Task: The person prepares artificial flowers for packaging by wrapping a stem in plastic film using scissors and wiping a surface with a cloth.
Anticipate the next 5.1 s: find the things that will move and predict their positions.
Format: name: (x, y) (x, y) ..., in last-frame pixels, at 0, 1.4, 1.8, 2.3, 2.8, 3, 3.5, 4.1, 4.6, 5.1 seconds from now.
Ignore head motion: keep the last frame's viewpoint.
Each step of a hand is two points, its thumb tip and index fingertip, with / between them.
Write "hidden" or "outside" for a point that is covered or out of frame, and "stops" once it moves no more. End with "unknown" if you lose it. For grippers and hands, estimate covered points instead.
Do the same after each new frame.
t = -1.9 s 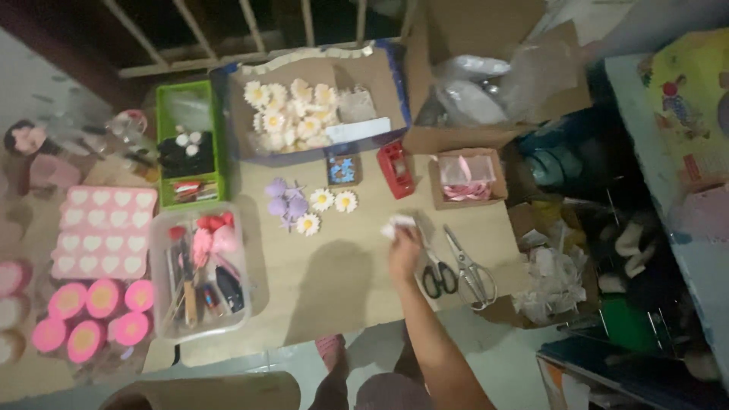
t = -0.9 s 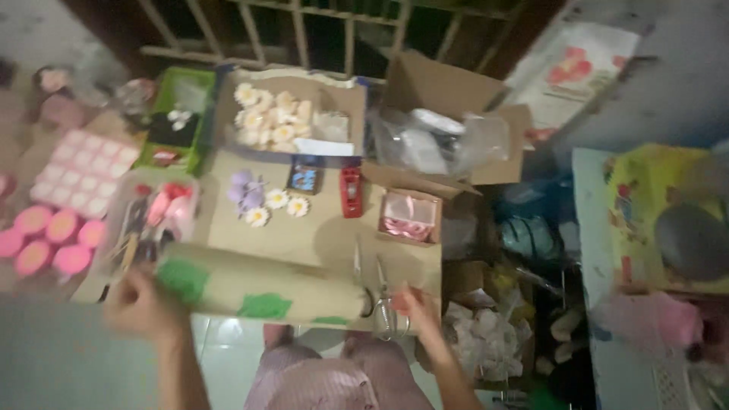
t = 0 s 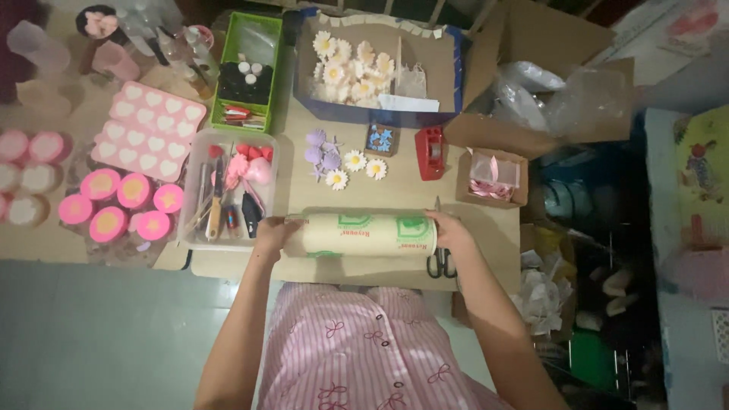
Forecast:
roll of plastic film with green print: (360, 233) (343, 245) (342, 244) (340, 239) (344, 237) (344, 235) (345, 237) (344, 246) (335, 240) (335, 236)
white daisy with yellow center: (336, 179) (336, 179) (336, 179) (336, 179) (336, 179) (336, 179) (336, 179) (336, 179) (336, 179) (336, 163)
left hand: (301, 223)/(298, 220) (282, 237)/(272, 247) (283, 232)/(272, 243) (279, 227)/(273, 239) (271, 226)/(270, 242) (271, 227)/(271, 246) (271, 227)/(271, 244) (277, 241)/(275, 247) (391, 213)/(391, 201) (388, 209)/(393, 201)
right hand: (423, 213)/(417, 215) (405, 234)/(397, 220) (393, 236)/(391, 227) (394, 222)/(394, 219) (413, 189)/(413, 189) (402, 226)/(396, 202) (390, 232)/(390, 223) (395, 201)/(390, 196) (399, 201)/(398, 198) (333, 179)/(341, 156)

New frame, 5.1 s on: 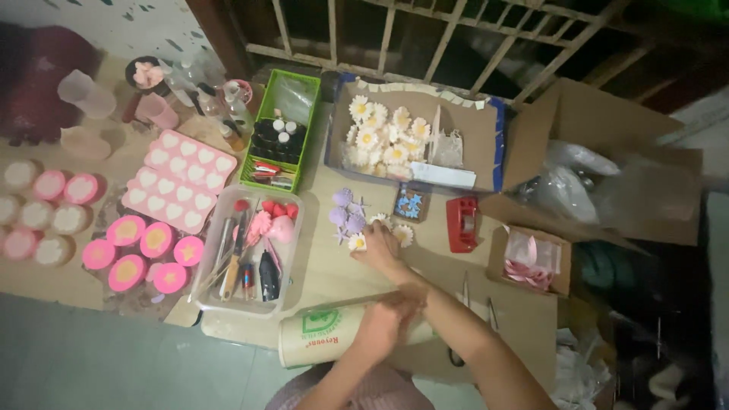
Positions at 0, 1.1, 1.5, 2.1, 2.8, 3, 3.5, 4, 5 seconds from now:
white daisy with yellow center: (358, 241) (397, 280) (393, 285) (396, 294) (397, 292) (396, 287) (395, 293) (400, 298) (398, 292)
black-handled scissors: (462, 330) (462, 330) (462, 330) (462, 330) (462, 330) (462, 330) (455, 329) (482, 363) (446, 368)
left hand: (412, 314)/(418, 306) (410, 292)/(414, 287) (412, 280)/(414, 279) (396, 272)/(403, 271) (394, 287)/(398, 283) (396, 298)/(397, 292) (397, 290)/(394, 284) (407, 300)/(400, 298) (406, 292)/(400, 292)
right hand: (353, 256)/(364, 231) (408, 279)/(395, 273) (418, 267)/(392, 276) (394, 312)/(404, 282) (393, 307)/(394, 300) (393, 307)/(398, 303) (449, 339)/(462, 342) (496, 388)/(510, 358) (458, 393)/(466, 367)

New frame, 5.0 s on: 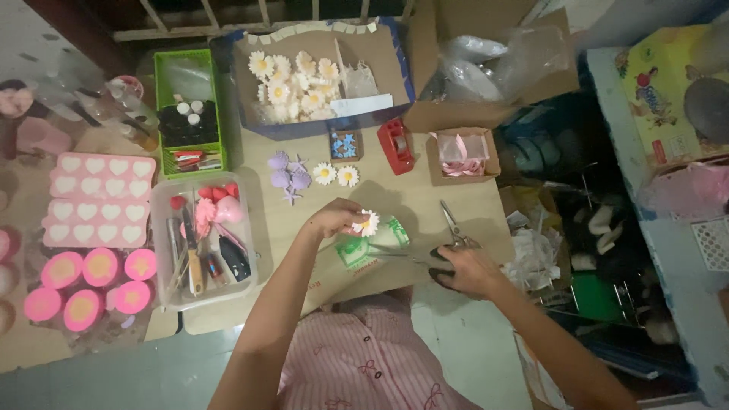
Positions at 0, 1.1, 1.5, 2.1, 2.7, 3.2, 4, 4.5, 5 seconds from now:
white daisy with yellow center: (364, 223) (385, 159) (394, 165) (379, 178) (387, 200) (387, 233) (370, 210) (352, 208) (348, 214)
black-handled scissors: (421, 261) (437, 247) (449, 318) stops
left hand: (369, 216)/(364, 219) (375, 154)/(384, 153) (384, 154)/(393, 156) (371, 165)/(383, 169) (382, 186)/(383, 186) (380, 215)/(395, 222) (363, 218)/(370, 196) (355, 218)/(341, 188) (348, 222)/(341, 196)
right hand: (438, 278)/(439, 255) (430, 257)/(445, 254) (435, 204)/(417, 172) (397, 194)/(401, 185) (388, 191)/(396, 184) (386, 215)/(391, 198) (398, 204)/(392, 181) (377, 218)/(392, 200) (394, 190)/(400, 191)

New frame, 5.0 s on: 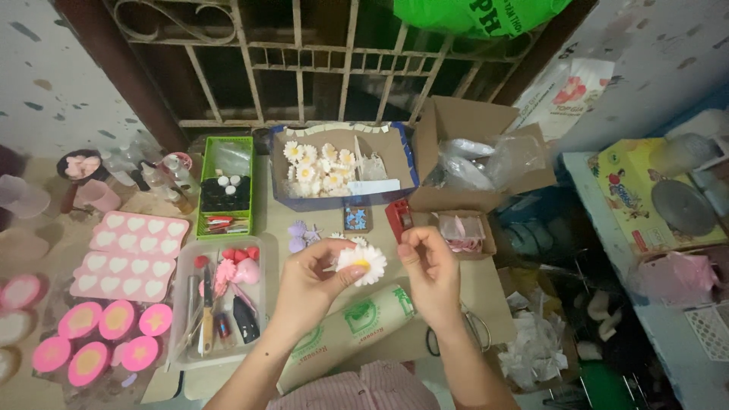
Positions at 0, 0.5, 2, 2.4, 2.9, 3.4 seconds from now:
white daisy with yellow center: (362, 264) (376, 267) (387, 271) (392, 290) (389, 304) (387, 308)
left hand: (363, 270)/(358, 250) (374, 272)/(375, 253) (387, 281)/(361, 234) (388, 299)/(378, 244) (387, 312)/(387, 289) (383, 317)/(384, 295)
right hand: (399, 247)/(405, 249) (369, 260)/(372, 247) (406, 285)/(413, 248) (399, 267)/(404, 261) (407, 265)/(398, 259) (418, 338)/(421, 305)

